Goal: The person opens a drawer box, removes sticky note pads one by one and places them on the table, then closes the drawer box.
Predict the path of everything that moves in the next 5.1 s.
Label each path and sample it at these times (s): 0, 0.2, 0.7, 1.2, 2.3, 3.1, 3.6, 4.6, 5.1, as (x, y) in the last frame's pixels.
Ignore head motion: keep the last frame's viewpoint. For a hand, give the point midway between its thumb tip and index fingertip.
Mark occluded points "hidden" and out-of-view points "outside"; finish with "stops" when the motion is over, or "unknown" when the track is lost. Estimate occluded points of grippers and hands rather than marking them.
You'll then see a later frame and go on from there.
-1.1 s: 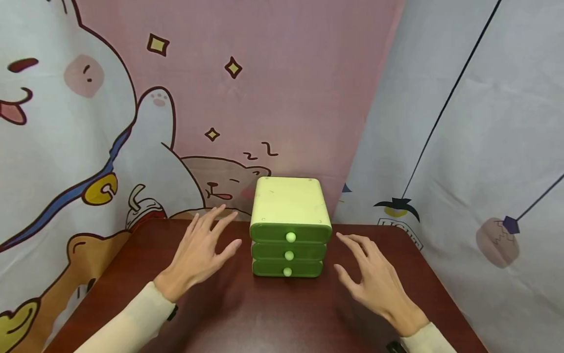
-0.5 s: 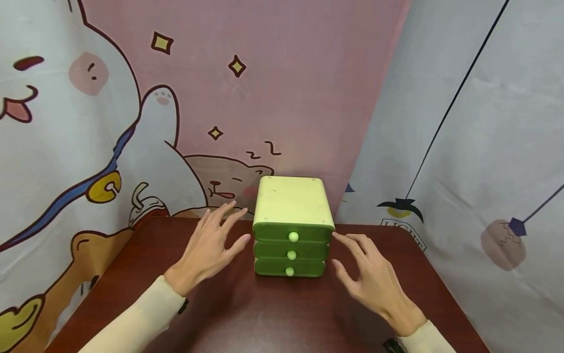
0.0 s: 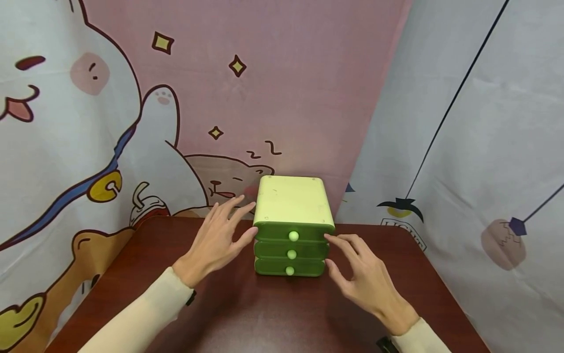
left hand: (261, 217) (263, 215) (269, 212) (274, 210) (286, 202) (289, 199) (286, 196) (285, 195) unknown
right hand: (334, 250) (331, 251) (325, 252) (318, 251) (307, 247) (304, 244) (300, 244) stops

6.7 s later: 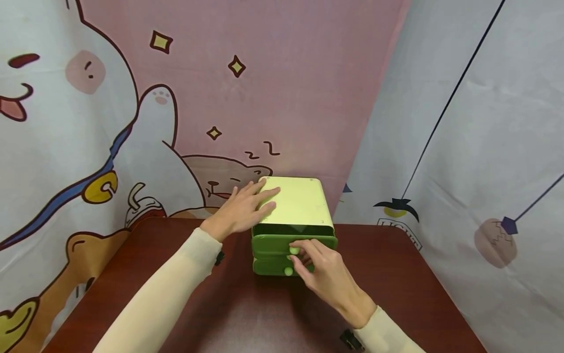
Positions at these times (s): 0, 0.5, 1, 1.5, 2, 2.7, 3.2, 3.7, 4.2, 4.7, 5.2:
green plastic drawer with round knob: (293, 243) (293, 246) (293, 251) (294, 256) (295, 263) (295, 273) (296, 280) (296, 286) (296, 291) stops
right hand: (298, 254) (298, 259) (297, 263) (297, 269) (297, 274) (298, 286) (299, 294) (298, 300) (299, 305) (299, 310) (302, 310)

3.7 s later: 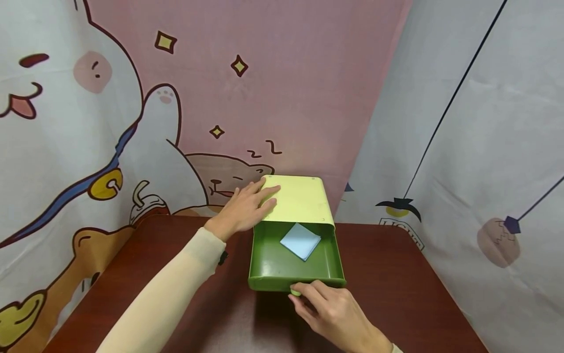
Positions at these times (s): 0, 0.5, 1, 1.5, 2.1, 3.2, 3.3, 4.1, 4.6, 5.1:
light blue sticky note pad: (300, 241) (300, 241) (300, 241) (300, 241) (300, 241) (299, 249) (297, 249) (291, 252) (286, 256) (286, 256)
right hand: (298, 296) (298, 301) (299, 306) (302, 305) (308, 287) (300, 245) (301, 246) (295, 258) (287, 262) (288, 263)

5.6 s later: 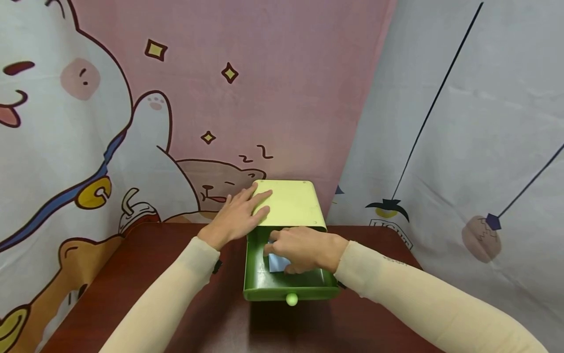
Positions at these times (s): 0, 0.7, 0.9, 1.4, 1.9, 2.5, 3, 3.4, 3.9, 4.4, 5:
light blue sticky note pad: (280, 260) (281, 260) (281, 258) (280, 254) (283, 244) (287, 232) (297, 215) (310, 206) (330, 198) (348, 200) (356, 211)
right hand: (283, 266) (282, 268) (281, 266) (279, 263) (281, 256) (284, 242) (295, 223) (310, 210) (330, 201) (348, 200) (356, 211)

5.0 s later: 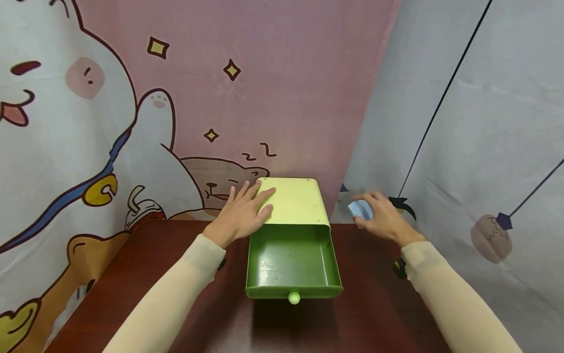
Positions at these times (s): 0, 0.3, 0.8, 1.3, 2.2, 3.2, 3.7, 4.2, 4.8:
light blue sticky note pad: (360, 210) (362, 214) (360, 222) (357, 229) (354, 233) stops
right hand: (361, 209) (362, 213) (364, 222) (363, 231) (360, 234) (361, 236) (364, 235) (364, 238) (359, 241)

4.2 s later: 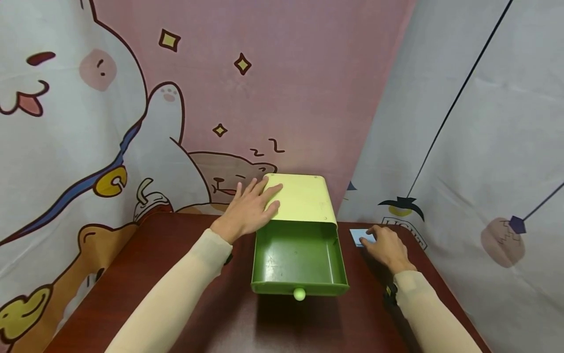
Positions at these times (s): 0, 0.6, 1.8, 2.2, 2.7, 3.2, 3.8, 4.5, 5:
right hand: (371, 238) (366, 240) (361, 245) (361, 244) (345, 252) (315, 279) (309, 286) (303, 298) (304, 296)

